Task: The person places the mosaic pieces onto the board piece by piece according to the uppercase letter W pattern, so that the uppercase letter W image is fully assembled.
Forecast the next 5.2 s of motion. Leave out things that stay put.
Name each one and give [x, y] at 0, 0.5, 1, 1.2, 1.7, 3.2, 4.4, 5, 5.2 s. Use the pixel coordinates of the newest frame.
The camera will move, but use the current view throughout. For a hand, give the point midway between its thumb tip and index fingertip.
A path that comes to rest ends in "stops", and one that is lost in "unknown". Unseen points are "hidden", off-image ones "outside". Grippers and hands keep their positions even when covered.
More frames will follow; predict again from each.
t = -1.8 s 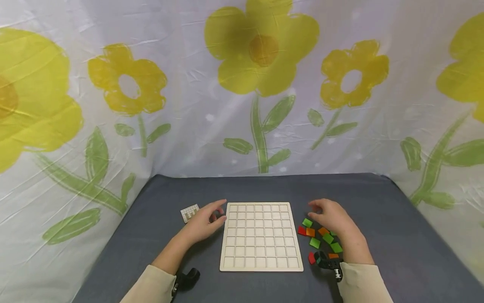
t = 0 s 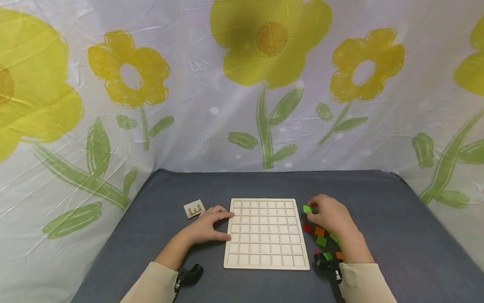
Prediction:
green square tile: [307, 210] [290, 212] [283, 219] stops
orange square tile: hidden [339, 218] [339, 218] [339, 218] [339, 218] hidden [339, 218] [339, 211] [337, 207]
right hand: [301, 211] [286, 213] [277, 219] [276, 220] [277, 219] [317, 204] [334, 216] [335, 212] [332, 208]

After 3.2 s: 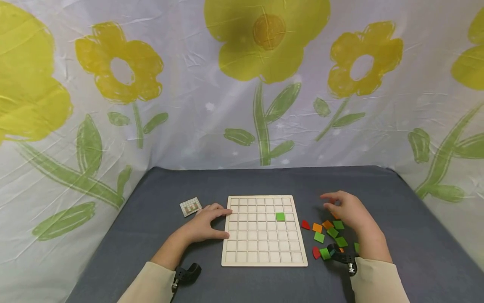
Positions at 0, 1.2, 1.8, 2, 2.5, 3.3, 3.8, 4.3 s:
orange square tile: hidden [336, 214] [337, 207] [335, 204] [320, 199] [293, 208] [285, 217] [282, 225]
right hand: [314, 201] [332, 212] [332, 208] [330, 205] [315, 200] [289, 209] [282, 217] [279, 223]

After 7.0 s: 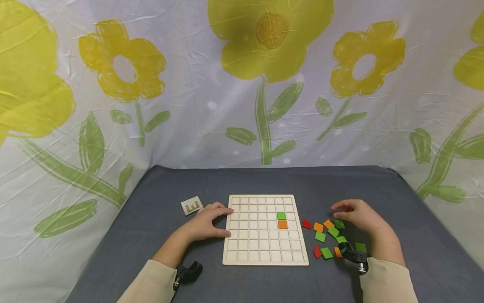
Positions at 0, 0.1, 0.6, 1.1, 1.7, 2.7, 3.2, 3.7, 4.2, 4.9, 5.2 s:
green square tile: [340, 224] [340, 224] [339, 224] [337, 216] [329, 205] [294, 221] [284, 233] stops
right hand: [325, 211] [329, 213] [336, 223] [332, 216] [324, 206] [291, 222] [282, 233] [281, 233] [294, 222] [300, 226] [302, 227]

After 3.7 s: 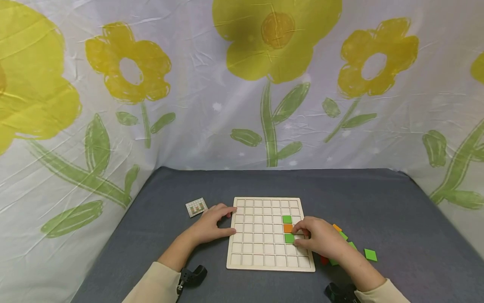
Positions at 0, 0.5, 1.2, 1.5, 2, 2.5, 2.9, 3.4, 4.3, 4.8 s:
red quarter-circle tile: hidden hidden [313, 228] [312, 230] [311, 229] [312, 230] [315, 229] [308, 231] [292, 248] [290, 248]
right hand: [287, 237] [299, 226] [306, 230] [308, 231] [304, 229] [305, 232] [307, 230] [301, 232] [285, 248] [284, 248]

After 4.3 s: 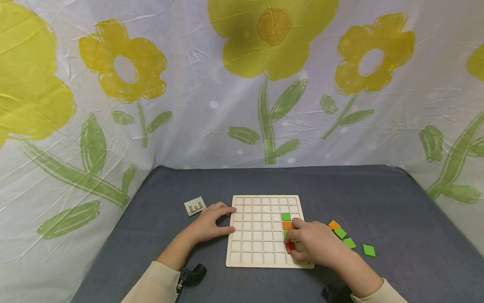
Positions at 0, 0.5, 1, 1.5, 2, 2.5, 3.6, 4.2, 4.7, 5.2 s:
green square tile: [340, 232] [340, 232] [340, 232] [340, 232] [340, 232] [340, 232] [339, 230] [329, 217] [304, 223] [281, 236]
right hand: [284, 246] [283, 245] [280, 248] [281, 247] [283, 244] [314, 219] [333, 234] [322, 221] [297, 225] [275, 238]

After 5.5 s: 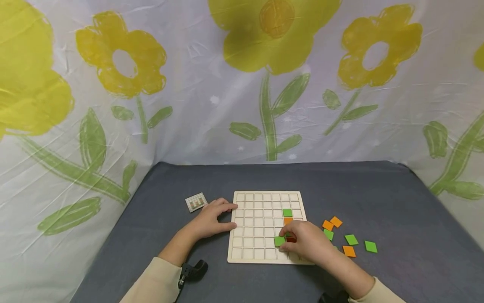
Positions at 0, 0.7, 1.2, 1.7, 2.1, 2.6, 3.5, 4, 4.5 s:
orange square tile: [336, 221] [336, 221] [336, 222] [336, 222] [337, 221] [339, 214] [322, 208] [306, 213] [287, 219]
right hand: [273, 241] [275, 238] [308, 217] [329, 222] [330, 221] [333, 216] [316, 211] [301, 213] [284, 220]

